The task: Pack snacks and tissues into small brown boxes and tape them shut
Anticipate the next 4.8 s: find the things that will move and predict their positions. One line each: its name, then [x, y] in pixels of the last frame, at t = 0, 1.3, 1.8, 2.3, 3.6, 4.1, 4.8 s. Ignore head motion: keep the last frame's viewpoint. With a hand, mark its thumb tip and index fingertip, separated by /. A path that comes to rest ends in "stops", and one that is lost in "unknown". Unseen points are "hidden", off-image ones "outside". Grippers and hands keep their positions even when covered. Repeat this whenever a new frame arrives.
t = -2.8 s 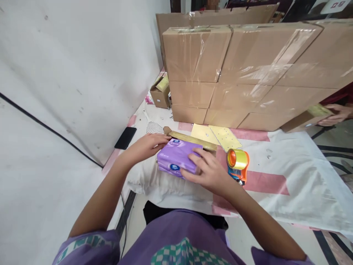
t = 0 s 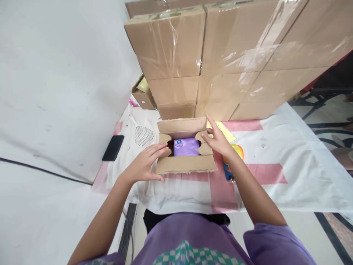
orange and blue tape dispenser: [234, 160] [234, 163] [231, 171] [233, 184] [239, 158] [239, 155] [233, 171]
strip of clear tape: hidden hidden hidden hidden hidden [232, 173] [223, 191]
left hand: [166, 179]/[169, 150] [188, 160]/[189, 147] [223, 176]/[219, 174] [236, 189]/[228, 156] [237, 189]/[238, 193] [227, 183]/[227, 190] [217, 186]/[218, 190]
right hand: [201, 133]/[203, 114] [235, 158]/[233, 156] [251, 165]/[234, 165] [257, 170]/[229, 178] [261, 152]/[239, 146] [267, 154]/[248, 156] [255, 157]/[246, 165]

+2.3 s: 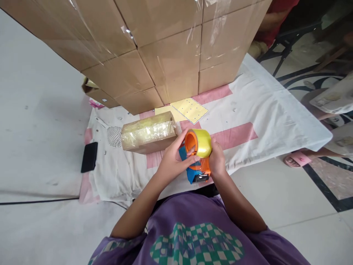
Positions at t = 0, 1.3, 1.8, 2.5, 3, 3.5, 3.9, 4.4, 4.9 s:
orange and blue tape dispenser: [198, 154] [206, 127] [205, 124] [203, 142] [206, 128] [201, 129] stops
strip of clear tape: hidden hidden [200, 144] [196, 164] [174, 152] [167, 148] [142, 127] [144, 129] hidden
left hand: [199, 158]/[188, 129] [203, 158]/[206, 161] [197, 155]/[199, 161] [190, 161]/[192, 164] [172, 151]/[171, 139] [165, 155]/[161, 142] [137, 142]/[131, 132] [149, 142]/[150, 134] [145, 147]/[146, 138]
right hand: [213, 134]/[194, 150] [221, 116]/[206, 117] [226, 116]/[213, 123] [217, 123]/[213, 133] [216, 115]/[213, 128] [171, 152]/[172, 157] [153, 123]/[157, 129] [146, 124]/[150, 124] [189, 94]/[189, 96]

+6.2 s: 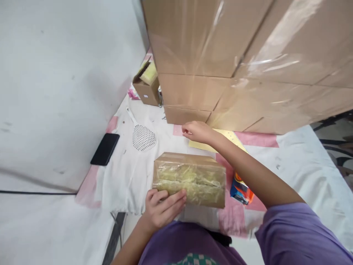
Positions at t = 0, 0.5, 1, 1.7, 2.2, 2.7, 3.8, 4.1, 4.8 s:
small brown cardboard box: [189, 181] [192, 183] [195, 185] [199, 177] [171, 166] [171, 169] [180, 167] [181, 167] [184, 166]
left hand: [181, 201]/[186, 198] [174, 218]/[178, 221] [166, 210]/[154, 181] [169, 220]/[155, 201] [132, 171]/[140, 164] [143, 175]/[142, 167] [165, 179]/[160, 171] stops
right hand: [185, 135]/[185, 136] [176, 155]/[178, 153] [216, 168]/[215, 162] [233, 188]/[232, 161] [189, 203]/[208, 154] [204, 204]/[218, 166] [277, 163]/[275, 155] [276, 161]/[274, 158] [277, 164]/[274, 164]

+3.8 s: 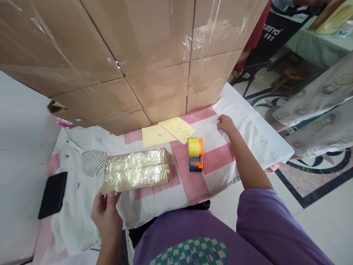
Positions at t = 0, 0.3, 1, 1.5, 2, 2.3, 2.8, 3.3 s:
small white sticker: hidden hidden [217, 126] [196, 153] [172, 162] [173, 164] hidden hidden
right hand: [220, 126]/[217, 120] [218, 125]/[217, 123] [217, 126]/[216, 128] [199, 153]/[197, 150] [177, 165]/[171, 163] [176, 168]/[170, 166] [178, 173]/[170, 164] [176, 172]/[171, 160]

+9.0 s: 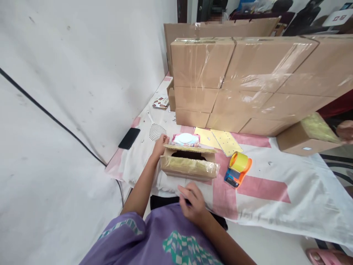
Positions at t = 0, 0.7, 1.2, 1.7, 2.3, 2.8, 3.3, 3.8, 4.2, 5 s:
small brown cardboard box: [189, 162] [193, 164] [191, 163] [186, 162] [188, 161] [197, 153] [191, 159] [188, 157] [187, 164] [184, 166]
pink and white wet wipes pack: [186, 139] [186, 139] [186, 139] [186, 139] [186, 139] [186, 139] [186, 139] [187, 136] [187, 134] [173, 154]
left hand: [169, 138]/[170, 138] [164, 164]/[166, 164] [165, 161]/[165, 163] [180, 127]/[178, 127] [206, 129]/[203, 129] [186, 169]/[195, 161] [181, 168]/[185, 155] [173, 160]/[172, 152] [169, 157]/[169, 151] [164, 149]/[163, 146]
right hand: [185, 194]/[182, 183] [202, 175]/[214, 157] unknown

